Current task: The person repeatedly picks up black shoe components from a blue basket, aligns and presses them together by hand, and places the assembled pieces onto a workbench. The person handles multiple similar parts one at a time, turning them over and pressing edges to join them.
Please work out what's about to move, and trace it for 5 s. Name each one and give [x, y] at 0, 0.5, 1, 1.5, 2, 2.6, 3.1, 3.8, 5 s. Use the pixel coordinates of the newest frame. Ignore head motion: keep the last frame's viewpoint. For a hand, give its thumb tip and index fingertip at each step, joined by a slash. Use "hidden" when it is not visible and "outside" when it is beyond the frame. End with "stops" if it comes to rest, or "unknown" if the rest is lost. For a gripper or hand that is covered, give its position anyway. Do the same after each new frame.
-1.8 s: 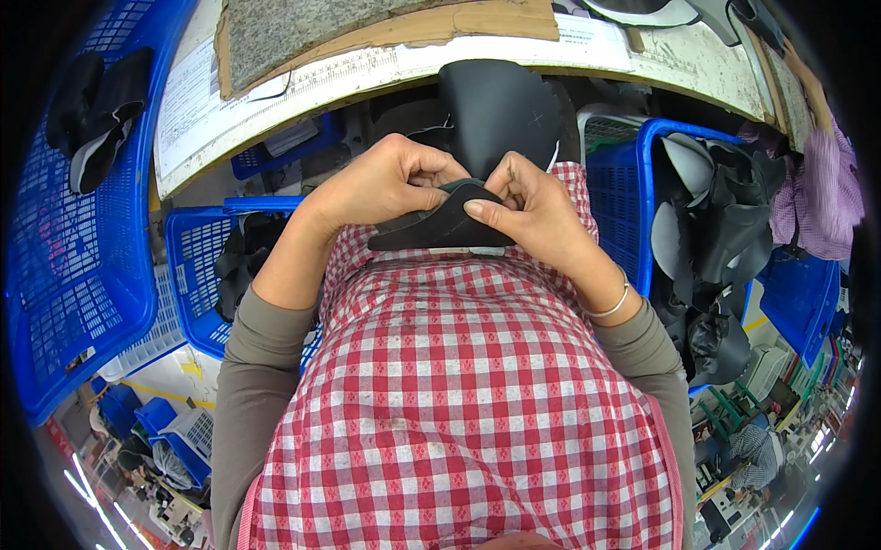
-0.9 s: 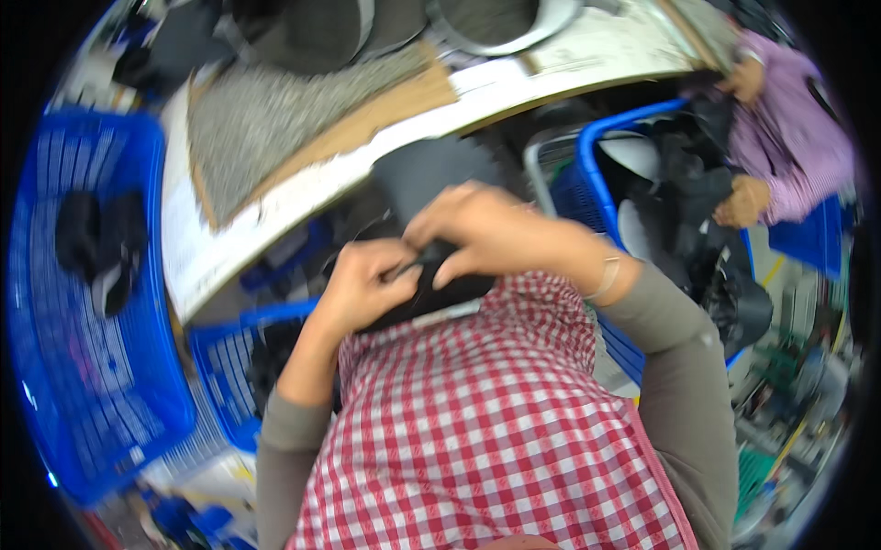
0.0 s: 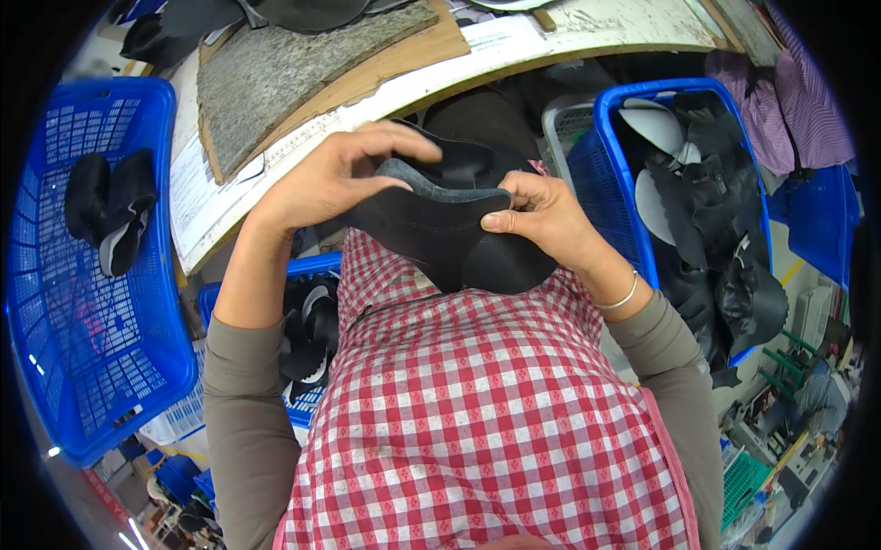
black leather shoe upper: [447, 220] [429, 229] [429, 221] [418, 218] [413, 212] [407, 227] [446, 210] [455, 196] [56, 202]
left hand: [411, 196]/[425, 165] [397, 214]/[411, 191] [397, 210]/[400, 187] [392, 204]/[392, 184] [381, 219]/[365, 186] [383, 220]/[368, 208] [392, 221]/[380, 196] [378, 216]/[376, 220] [87, 247]/[63, 238]
right hand: [480, 224]/[493, 217] [449, 232]/[449, 215] [444, 231]/[448, 216] [420, 229]/[434, 212] [414, 222]/[417, 195] [399, 216]/[417, 198] [424, 236]/[432, 213] [414, 235]/[433, 223] [356, 68]/[351, 27]

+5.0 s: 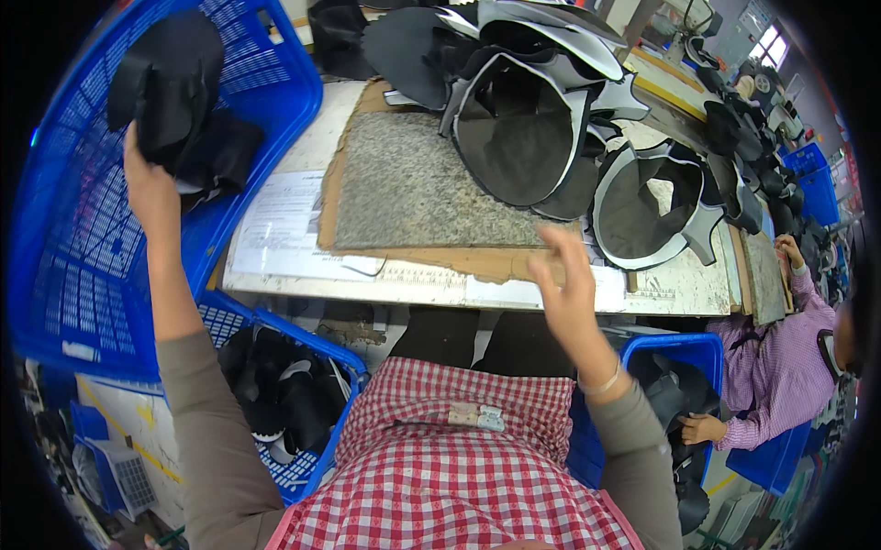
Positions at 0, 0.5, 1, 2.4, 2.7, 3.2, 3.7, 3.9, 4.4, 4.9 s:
black leather shoe upper: [168, 85] [213, 114] stops
black shoe upper with gray lining: [516, 131] [525, 129] [612, 224] [536, 262] [538, 263] [544, 256] [519, 256] [521, 254] [541, 246] [528, 256]
left hand: [158, 167]/[145, 129] [292, 174]/[298, 137] [488, 238]/[540, 207] [458, 301]/[485, 286] [476, 295]/[504, 280] [477, 310]/[512, 274] [449, 313]/[460, 266] [469, 313]/[464, 266] [455, 290]/[468, 292] [475, 316]/[506, 297]
right hand: [517, 267]/[534, 230] [506, 97]/[508, 99] [608, 246]/[580, 239] [639, 289]/[624, 275] [573, 347]/[525, 338] [592, 323]/[589, 279] [479, 325]/[485, 312] [473, 320]/[486, 308] [554, 269]/[559, 269] [508, 307]/[519, 307]

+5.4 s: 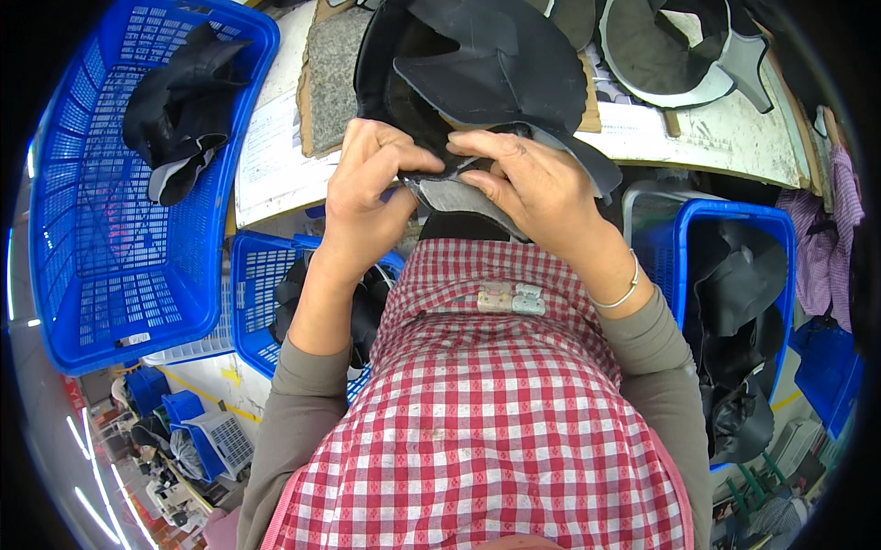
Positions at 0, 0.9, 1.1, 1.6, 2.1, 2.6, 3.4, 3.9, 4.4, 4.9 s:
black shoe upper with gray lining: [471, 103] [477, 73] [476, 70] [449, 82] [442, 107] [448, 106] [450, 97] [471, 37] [430, 59] [458, 182]
left hand: [408, 184]/[428, 157] [398, 173]/[384, 197] [395, 159]/[399, 172] [401, 173]/[414, 104] [404, 195]/[419, 170] [424, 209]/[426, 182] [349, 66]/[371, 7] [419, 141]/[458, 103] [400, 111]/[402, 101] [282, 181]/[302, 181]
right hand: [468, 178]/[465, 150] [423, 172]/[425, 163] [430, 169]/[426, 156] [457, 166]/[441, 131] [486, 170]/[484, 160] [510, 171]/[497, 158] [474, 99]/[477, 88] [506, 78]/[494, 83] [477, 97]/[474, 113] [454, 255]/[463, 243]

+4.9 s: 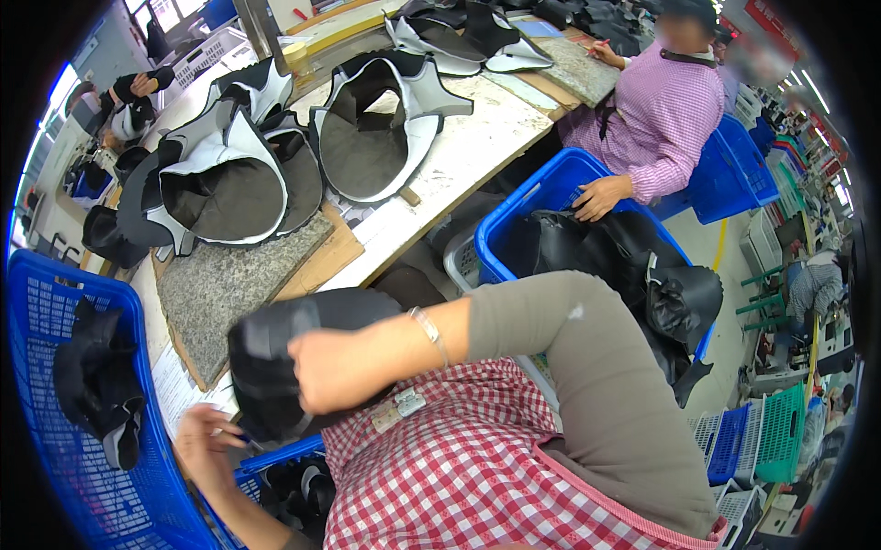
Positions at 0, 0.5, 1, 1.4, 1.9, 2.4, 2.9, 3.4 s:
black shoe upper with gray lining: [296, 355] [329, 375] [345, 363] [347, 369] [348, 387] stops
left hand: [196, 414]/[210, 409] [264, 423]/[312, 413] [329, 419]/[321, 404] [364, 401]/[362, 398] [360, 406]/[359, 394] [360, 411]/[362, 393] [360, 416]/[365, 399] [360, 405]/[363, 396]
right hand: [326, 403]/[327, 392] [365, 437]/[369, 427] [375, 410]/[376, 405] [378, 408]/[371, 403] [375, 405]/[380, 387] stops

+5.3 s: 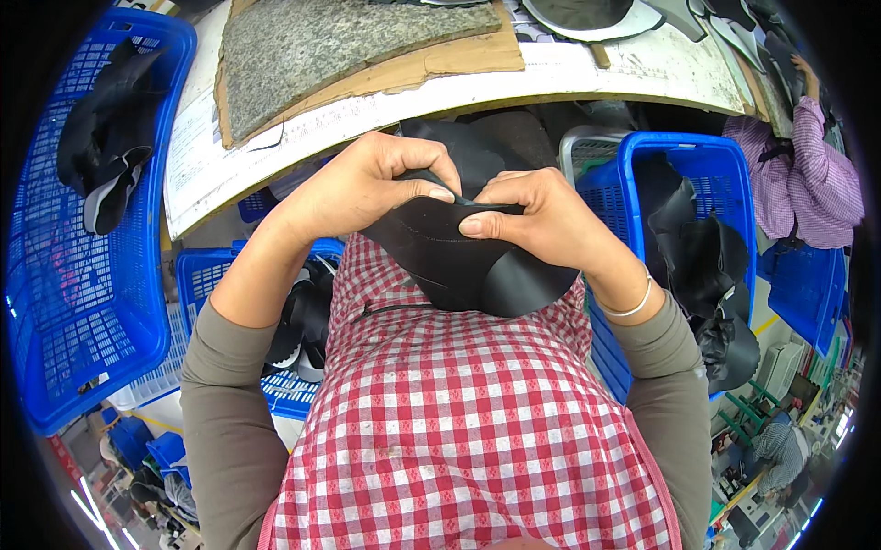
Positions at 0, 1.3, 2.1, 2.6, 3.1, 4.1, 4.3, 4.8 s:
black shoe upper with gray lining: [468, 234] [450, 237] [429, 226] [256, 301] [425, 203] [376, 176] stops
left hand: [448, 200]/[453, 198] [427, 228]/[418, 210] [365, 196]/[352, 201] [265, 161]/[284, 190] [406, 228]/[406, 175] [293, 199]/[278, 160] [401, 204]/[408, 155] [396, 217]/[401, 207]
right hand: [463, 235]/[473, 225] [436, 247]/[450, 225] [466, 243]/[487, 226] [341, 273]/[320, 230] [468, 207]/[458, 167] [447, 186]/[431, 155] [463, 196]/[451, 162] [490, 221]/[488, 189]

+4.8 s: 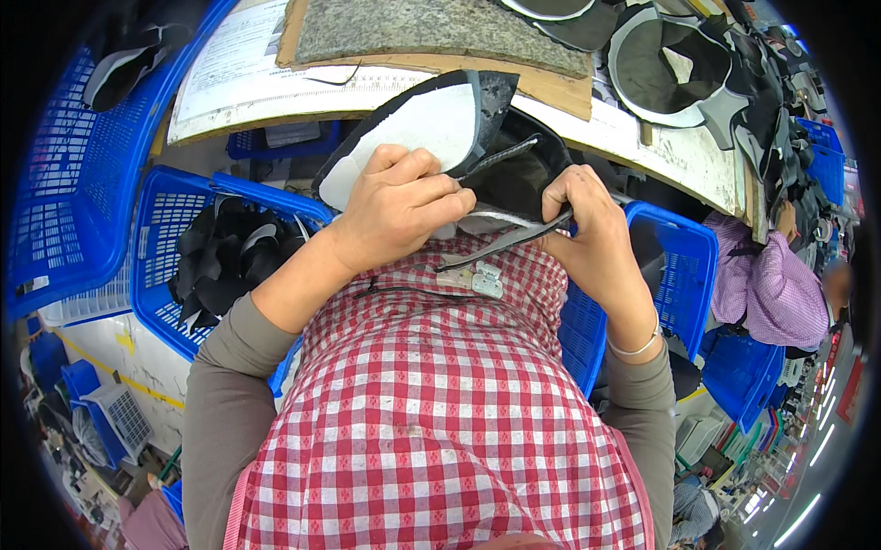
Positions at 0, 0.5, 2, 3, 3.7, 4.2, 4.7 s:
black shoe upper with gray lining: [454, 165] [471, 184] [461, 199] [449, 187] [446, 205] [455, 214] [457, 213]
left hand: [452, 205]/[465, 198] [453, 247]/[456, 237] [458, 188]/[459, 177] [434, 216]/[444, 185] [424, 185]/[436, 176] [450, 201]/[465, 191] [450, 201]/[463, 193]
right hand: [535, 239]/[556, 213] [557, 263]/[564, 248] [480, 226]/[477, 219] [449, 227]/[455, 218] [458, 218]/[460, 195] [480, 217]/[496, 193] [480, 214]/[502, 189]

